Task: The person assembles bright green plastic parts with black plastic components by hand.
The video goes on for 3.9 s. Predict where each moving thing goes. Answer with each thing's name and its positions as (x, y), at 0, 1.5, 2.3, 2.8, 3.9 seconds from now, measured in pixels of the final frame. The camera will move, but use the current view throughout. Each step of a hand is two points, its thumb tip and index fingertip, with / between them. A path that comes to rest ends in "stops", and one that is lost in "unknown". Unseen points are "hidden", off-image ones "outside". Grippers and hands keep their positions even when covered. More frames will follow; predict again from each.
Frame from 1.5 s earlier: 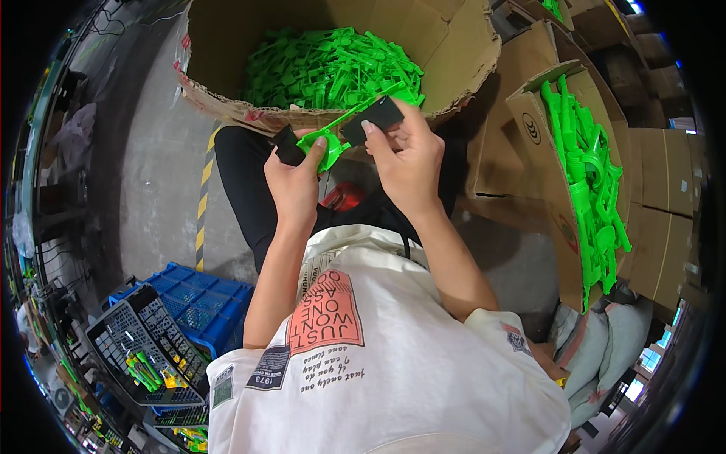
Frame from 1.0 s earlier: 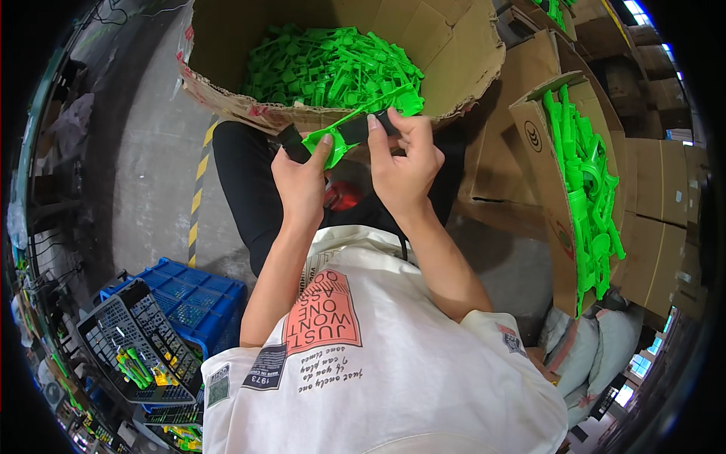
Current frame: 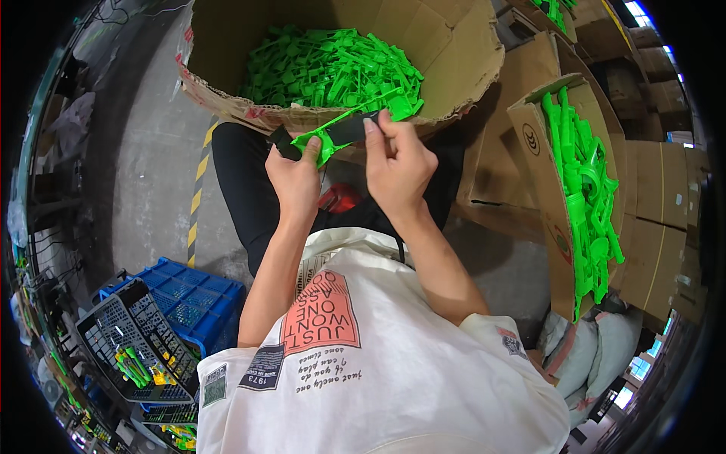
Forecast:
green plastic frame: (352, 121) (332, 142) (329, 141) (345, 141) (343, 153)
black plastic panel: (352, 129) (339, 141) (336, 139) (354, 140) (352, 155)
black plastic panel: (285, 143) (261, 148) (255, 140) (274, 128) (253, 135)
black plastic panel: (282, 141) (258, 146) (254, 138) (272, 126) (252, 132)
left hand: (315, 137)/(310, 135) (310, 141)/(282, 140) (312, 140)/(278, 133) (330, 137)/(305, 129) (307, 145)/(285, 137)
right hand: (370, 125)/(379, 127) (367, 138)/(397, 138) (362, 136)/(396, 140) (384, 146)/(390, 125) (406, 143)/(391, 139)

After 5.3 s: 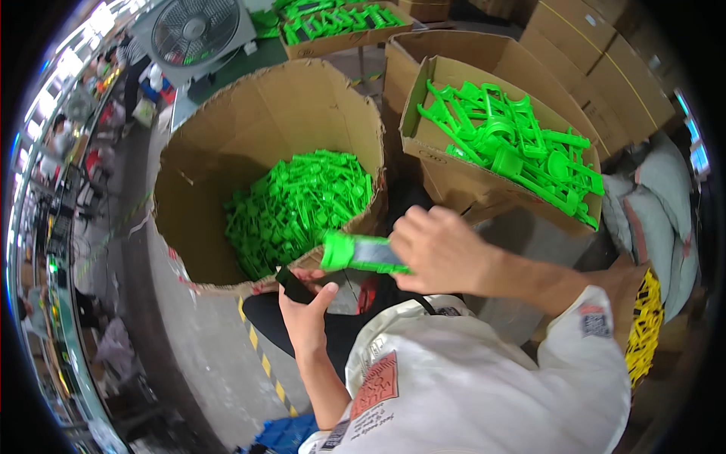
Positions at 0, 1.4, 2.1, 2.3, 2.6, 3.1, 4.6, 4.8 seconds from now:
green plastic frame: hidden (494, 129) (451, 314) (417, 321) (407, 323) (417, 322) (397, 296) (392, 289)
black plastic panel: (295, 285) (320, 280) (336, 283) (351, 291) (364, 297) (388, 309) (376, 263) (363, 262)
black plastic panel: (293, 284) (297, 283) (298, 295) (312, 300) (328, 307) (356, 309) (351, 335) (387, 324)
left hand: (330, 283)/(308, 273) (326, 272)/(318, 262) (325, 279)/(324, 276) (346, 288)/(340, 285) (360, 296)/(354, 296) (385, 306)/(377, 285) (377, 306)/(362, 286) (378, 307)/(371, 293)
right hand: (405, 276)/(408, 247) (490, 139)/(496, 121) (517, 294)/(455, 329) (395, 280)/(416, 341) (397, 290)/(398, 340) (382, 309)/(405, 317) (370, 287)/(396, 288) (358, 280)/(386, 281)

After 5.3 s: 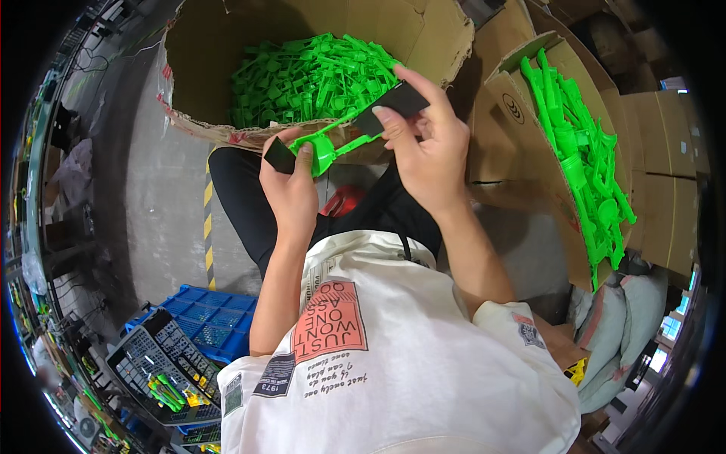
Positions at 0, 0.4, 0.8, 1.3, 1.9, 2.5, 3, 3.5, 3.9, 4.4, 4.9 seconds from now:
green plastic frame: (344, 134) (347, 123) (346, 121) (347, 122) (337, 129) (325, 135) (352, 158) outside outside hidden hidden
black plastic panel: (390, 109) (362, 119) (345, 128) (357, 118) (343, 127) (332, 132) (360, 158) outside hidden hidden hidden
black plastic panel: (280, 157) (290, 150) (296, 146) (283, 138) (270, 146) (256, 146) (268, 147) (264, 126) (221, 137) (293, 130) (315, 155)
left hand: (306, 144)/(301, 134) (323, 137)/(316, 132) (325, 139)/(322, 138) (331, 133)/(315, 132) (320, 138)/(296, 141) (310, 138)/(281, 144) (322, 152)/(299, 147) (279, 103)/(285, 102) (227, 111)/(236, 113) (280, 108)/(307, 109) (311, 133)/(316, 131)
right hand: (380, 110)/(395, 84) (366, 112)/(380, 102) (354, 113)/(365, 108) (368, 110)/(384, 102) (367, 115)/(389, 107) (352, 124)/(370, 108) (394, 187)/(405, 140) outside/(537, 8) outside (577, 33)/(590, 44) (559, 105)/(564, 121)

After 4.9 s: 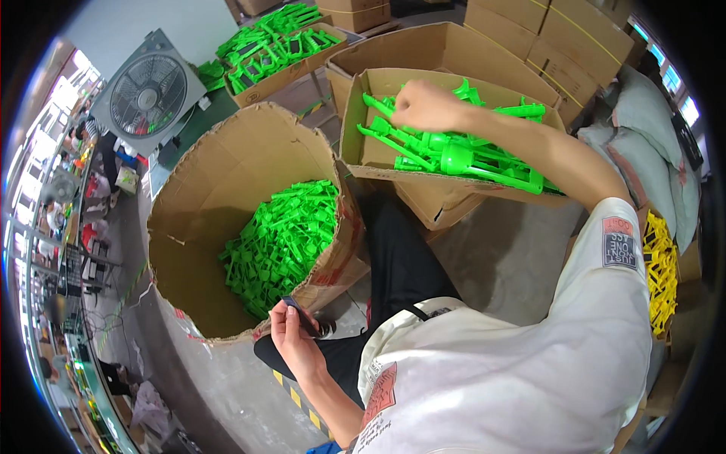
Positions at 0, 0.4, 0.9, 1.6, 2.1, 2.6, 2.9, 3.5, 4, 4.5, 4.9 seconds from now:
black plastic panel: (302, 317) (305, 311) (321, 304) (324, 279) (329, 257) (318, 245) (310, 270) (298, 295) (299, 298) (308, 278) (305, 277)
green plastic frame: (388, 109) (379, 124) (380, 312) (369, 321) (360, 307) (337, 292) (306, 283) stops
left hand: (288, 308)/(291, 303) (292, 308)/(289, 310) (313, 303)/(300, 301) (297, 303)/(308, 292) (309, 316)/(311, 296) (338, 313)/(337, 311) (303, 304)/(303, 303) (306, 302)/(309, 303) (306, 303)/(308, 304) (304, 294)/(307, 305) (304, 292)/(302, 304)
right hand: (400, 122)/(416, 125) (439, 85)/(435, 89) (342, 306)/(330, 292) (330, 275)/(331, 278) (330, 249)/(335, 250) (322, 238)/(325, 232) (310, 265)/(310, 243) (297, 286)/(305, 283) (299, 293)/(307, 289) (310, 261)/(315, 254) (310, 255)/(305, 239)

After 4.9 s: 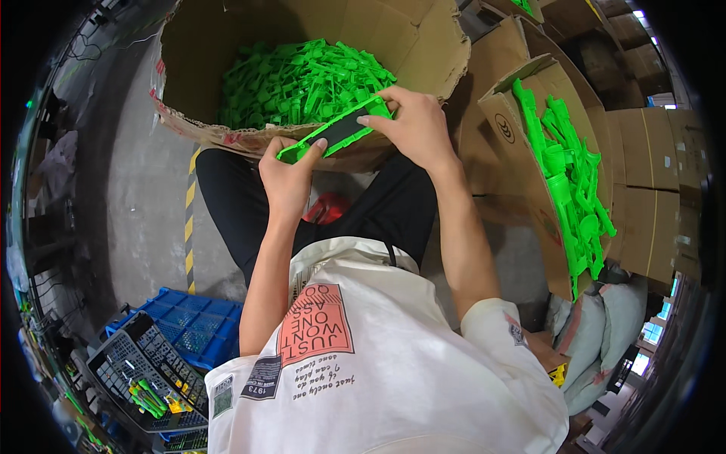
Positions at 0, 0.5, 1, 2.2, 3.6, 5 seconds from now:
black plastic panel: (339, 129) (323, 141) (326, 138) (333, 143) (338, 155) outside
green plastic frame: (335, 132) (315, 144) (319, 140) (325, 144) (330, 156) outside
left hand: (322, 142)/(304, 151) (301, 146)/(282, 150) (303, 146)/(281, 155) (307, 149)/(281, 151) (305, 154)/(278, 152) (98, 119)/(103, 123)
right hand: (369, 116)/(381, 99) (350, 134)/(384, 131) (352, 130)/(376, 122) (366, 136)/(385, 125) (371, 185)/(376, 135) outside

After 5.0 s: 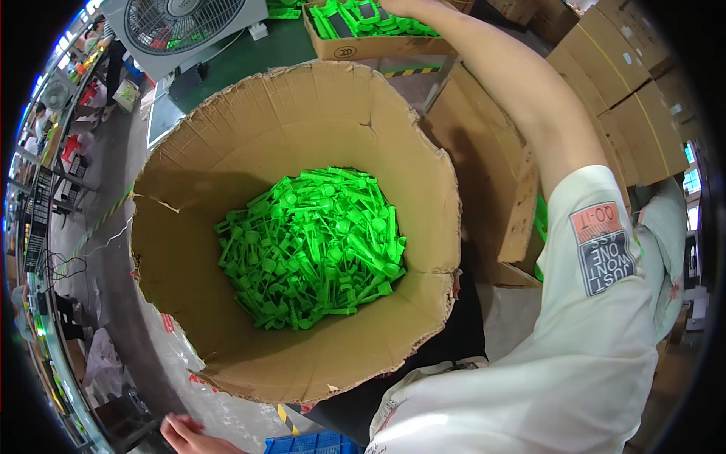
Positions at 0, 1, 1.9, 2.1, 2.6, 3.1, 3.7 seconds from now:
bunch of green plastic frames: hidden hidden (311, 247) (310, 252) (311, 246) (278, 228) (559, 214)
left hand: (168, 417)/(173, 414) (296, 243)/(280, 237) (325, 258)/(299, 245) (324, 263)/(305, 254) (322, 257)/(307, 250) (284, 235)/(283, 231) (557, 226)/(572, 214)
right hand: outside/(396, 0) (431, 270)/(441, 238) (438, 265)/(442, 243) (439, 264)/(444, 242) (439, 263)/(444, 237) (451, 258)/(463, 240) (409, 190)/(422, 178)

